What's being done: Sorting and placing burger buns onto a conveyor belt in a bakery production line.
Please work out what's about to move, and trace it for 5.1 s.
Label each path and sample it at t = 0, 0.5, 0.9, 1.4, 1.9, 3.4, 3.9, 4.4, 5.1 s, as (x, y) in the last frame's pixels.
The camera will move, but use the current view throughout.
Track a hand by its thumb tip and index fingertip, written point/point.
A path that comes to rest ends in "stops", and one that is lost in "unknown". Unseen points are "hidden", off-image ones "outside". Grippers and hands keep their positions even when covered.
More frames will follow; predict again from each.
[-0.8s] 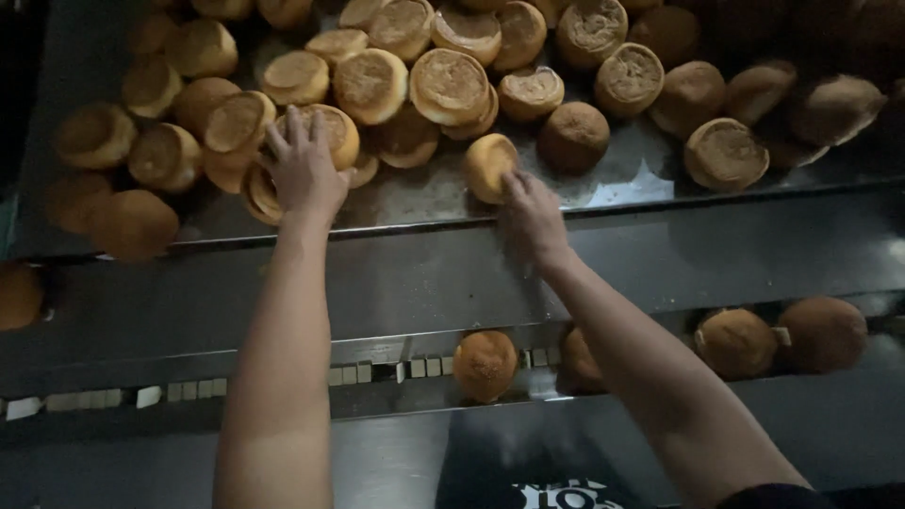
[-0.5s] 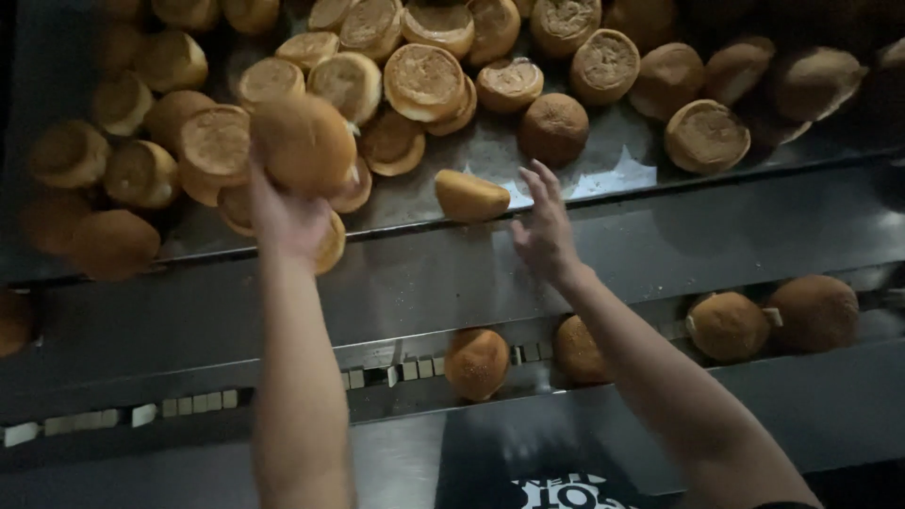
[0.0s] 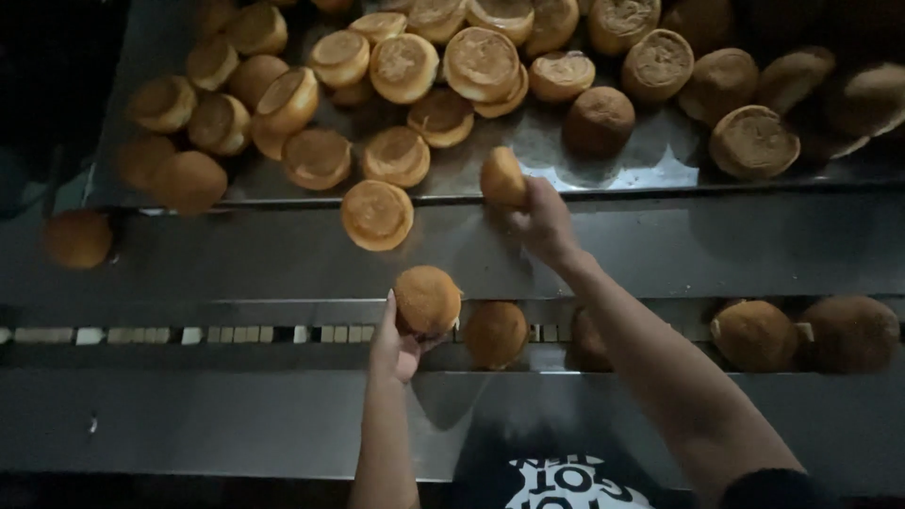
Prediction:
sesame burger bun: (427, 300) (494, 196) (500, 230) (503, 263) (503, 263) (503, 263) (507, 295) (507, 298) hidden
golden burger bun: (502, 180) (610, 399) (689, 333) (627, 221) (635, 211) (610, 222) (604, 228) stops
left hand: (391, 285)/(414, 293) (459, 179)/(473, 191) (483, 183)/(459, 170) (547, 135)/(527, 100) (535, 111)/(519, 79) (402, 247)/(394, 233) unknown
right hand: (503, 211)/(516, 178) (632, 380)/(619, 356) (721, 325)/(709, 300) (664, 216)/(667, 205) (751, 239)/(747, 219) (560, 242)/(571, 217) (504, 335)/(503, 293) (501, 319)/(508, 274) (323, 159)/(318, 119)

